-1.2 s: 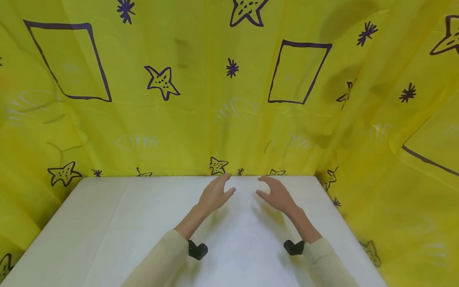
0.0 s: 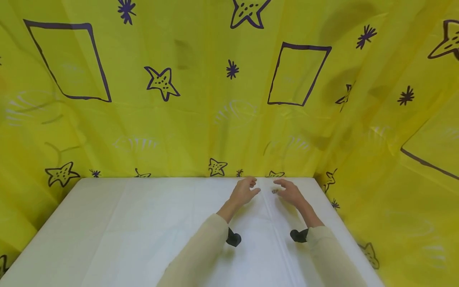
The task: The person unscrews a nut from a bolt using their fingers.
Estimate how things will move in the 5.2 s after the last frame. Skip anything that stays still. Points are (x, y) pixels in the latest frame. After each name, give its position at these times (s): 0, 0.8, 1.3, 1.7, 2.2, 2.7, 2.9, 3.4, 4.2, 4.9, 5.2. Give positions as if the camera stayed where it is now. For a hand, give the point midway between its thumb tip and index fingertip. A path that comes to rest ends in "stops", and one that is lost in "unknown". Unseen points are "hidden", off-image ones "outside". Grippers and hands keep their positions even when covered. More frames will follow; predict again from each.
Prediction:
small metal bolt: (274, 191) (273, 191) (273, 192) (272, 192) (272, 193) (272, 192) (271, 192) (269, 189) (260, 187) (248, 187) (243, 187)
small metal nut: (276, 191) (275, 191) (275, 191) (274, 192) (273, 193) (273, 192) (273, 192) (270, 189) (261, 187) (250, 187) (244, 187)
left hand: (262, 186) (272, 192) (275, 194) (275, 194) (276, 195) (276, 193) (275, 192) (273, 190) (263, 188) (252, 188) (246, 189)
right hand: (280, 188) (281, 191) (280, 192) (279, 193) (278, 194) (277, 194) (277, 193) (274, 191) (264, 189) (254, 188) (249, 189)

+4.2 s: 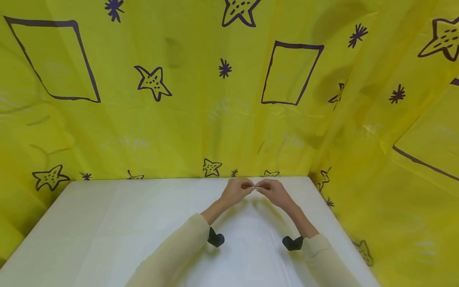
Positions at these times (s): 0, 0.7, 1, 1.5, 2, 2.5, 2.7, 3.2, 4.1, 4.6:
small metal bolt: (255, 187) (243, 187) (237, 187) (228, 188) (221, 190) (217, 190) (215, 192) (215, 192) (212, 193) (212, 192)
small metal nut: (256, 187) (244, 187) (239, 187) (229, 188) (223, 190) (220, 190) (218, 192) (218, 192) (214, 193) (214, 192)
left hand: (258, 188) (246, 188) (241, 189) (231, 189) (224, 193) (221, 193) (218, 194) (219, 194) (216, 195) (214, 194)
right hand: (259, 189) (248, 188) (243, 189) (235, 189) (228, 192) (225, 193) (223, 194) (219, 193) stops

